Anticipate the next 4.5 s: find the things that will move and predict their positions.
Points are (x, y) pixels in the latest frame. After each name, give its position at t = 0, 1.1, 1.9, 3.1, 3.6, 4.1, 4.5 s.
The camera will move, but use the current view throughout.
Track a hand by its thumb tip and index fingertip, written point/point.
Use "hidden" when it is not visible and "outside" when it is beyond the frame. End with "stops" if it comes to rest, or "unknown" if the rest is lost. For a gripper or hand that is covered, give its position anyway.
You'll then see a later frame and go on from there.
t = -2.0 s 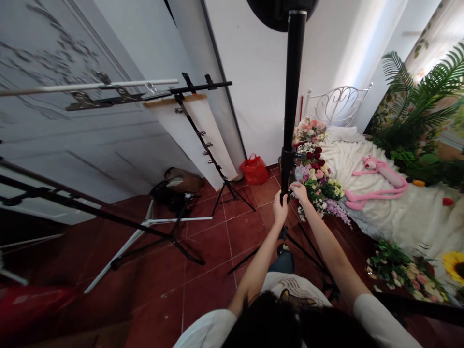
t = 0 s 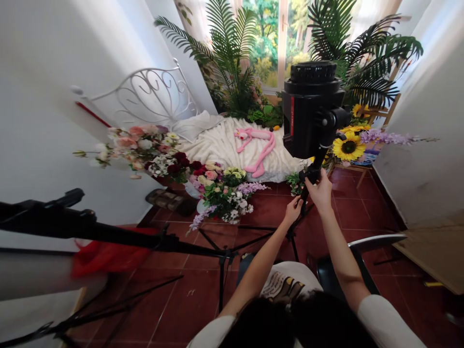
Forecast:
black light stand with round dome lamp: (65, 221) (65, 221) (65, 221) (71, 214) (81, 213) (80, 215) (74, 217)
black light stand with boxy LED studio light: (318, 159) (308, 183) (308, 185) (298, 177) stops
right hand: (304, 177)/(312, 167) (301, 203)/(308, 192) (306, 213)/(311, 212) (155, 232)/(164, 228) (161, 227)/(158, 227) (150, 230)/(166, 230) (126, 231)/(100, 218)

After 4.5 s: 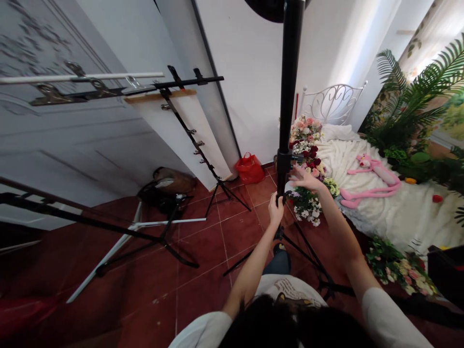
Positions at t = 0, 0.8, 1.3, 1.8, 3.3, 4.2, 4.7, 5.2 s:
black light stand with round dome lamp: (283, 161) (282, 180) (281, 184) stops
black light stand with boxy LED studio light: (450, 288) (450, 288) (450, 288) (450, 288) outside outside outside outside
left hand: (280, 196)/(280, 191) (281, 198)/(279, 191) (280, 198)/(280, 192) (281, 198)/(280, 191) (404, 304)/(396, 304) (405, 304)/(403, 299) stops
right hand: (289, 185)/(286, 169) (272, 188)/(272, 184) (289, 193)/(289, 191) (288, 186)/(289, 184) (401, 322)/(394, 321) (417, 302)/(420, 298) outside (401, 318)/(387, 318)

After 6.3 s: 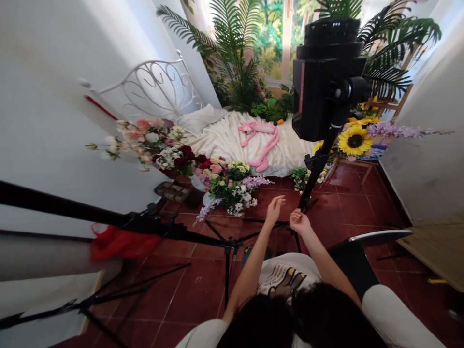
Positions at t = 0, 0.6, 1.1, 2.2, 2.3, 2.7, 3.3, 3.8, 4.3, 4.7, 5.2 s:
black light stand with round dome lamp: (145, 223) (145, 223) (140, 221) (124, 221) (103, 216) (94, 201) (96, 204) (94, 201) (81, 207) stops
left hand: (281, 199)/(284, 196) (151, 247)/(154, 242) (160, 232)/(159, 225) (162, 231)/(157, 226) (160, 232)/(156, 226) (157, 234)/(156, 225) (156, 233)/(156, 225) (160, 235)/(156, 229) (233, 226)/(235, 222) (291, 196)/(293, 191) (306, 194)/(308, 191)
right hand: (295, 213)/(300, 210) (195, 215)/(196, 218) unknown

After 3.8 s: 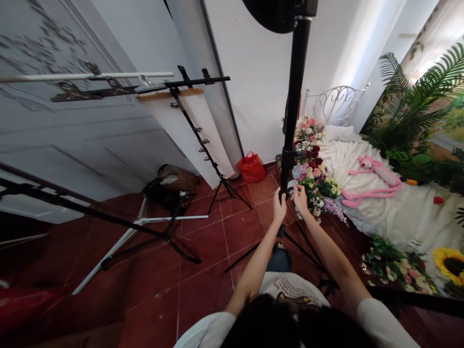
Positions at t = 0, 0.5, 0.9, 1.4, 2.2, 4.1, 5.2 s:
black light stand with boxy LED studio light: (435, 306) (435, 306) (435, 306) outside outside outside (435, 274)
left hand: (283, 195)/(282, 188) (307, 231)/(308, 229) (383, 275)/(386, 273) (407, 299)/(408, 296) (402, 299)/(405, 292) (386, 286)/(393, 286) (283, 192)/(285, 188)
right hand: (294, 188)/(294, 188) (316, 244)/(312, 247) (383, 296)/(371, 291) (399, 314)/(390, 316) (458, 293)/outside (379, 302)/(384, 307) (290, 189)/(292, 187)

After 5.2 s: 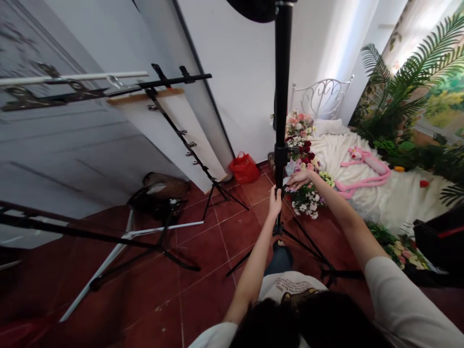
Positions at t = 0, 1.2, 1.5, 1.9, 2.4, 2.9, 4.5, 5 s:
black light stand with round dome lamp: (281, 156) (281, 158) (279, 172) (279, 176) stops
black light stand with boxy LED studio light: (441, 266) (441, 266) (441, 266) (441, 266) (441, 266) (441, 266) outside hidden
left hand: (279, 189)/(280, 185) (280, 192)/(277, 185) (280, 194)/(276, 186) (280, 194)/(276, 187) (280, 194)/(277, 186) (284, 215)/(282, 213) (393, 268)/(397, 271) (422, 288)/(412, 283)
right hand: (285, 186)/(288, 184) (271, 160)/(275, 157) (271, 174)/(275, 175) (287, 184)/(286, 178) (284, 182)/(287, 179) (304, 203)/(302, 206) (396, 268)/(399, 270) (447, 252)/(445, 261)

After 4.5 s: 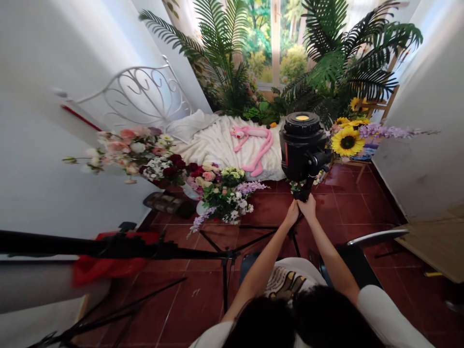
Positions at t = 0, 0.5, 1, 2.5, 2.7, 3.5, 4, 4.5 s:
black light stand with round dome lamp: (123, 246) (123, 246) (123, 246) (123, 246) (123, 246) (118, 248) (112, 253) (81, 247)
black light stand with boxy LED studio light: (308, 182) (316, 146) (320, 149) (228, 245) stops
left hand: (298, 199)/(302, 197) (312, 195)/(308, 198) (310, 196)/(307, 200) (172, 255)/(174, 252) (166, 259)/(156, 263) (165, 247)/(148, 250) (153, 250)/(144, 249) (145, 248)/(128, 248)
right hand: (298, 198)/(300, 197) (300, 170)/(303, 175) (308, 212)/(310, 215) (184, 229)/(188, 232) (156, 238)/(165, 235) (163, 237)/(155, 233) (170, 241)/(161, 239) (67, 279)/(100, 264)

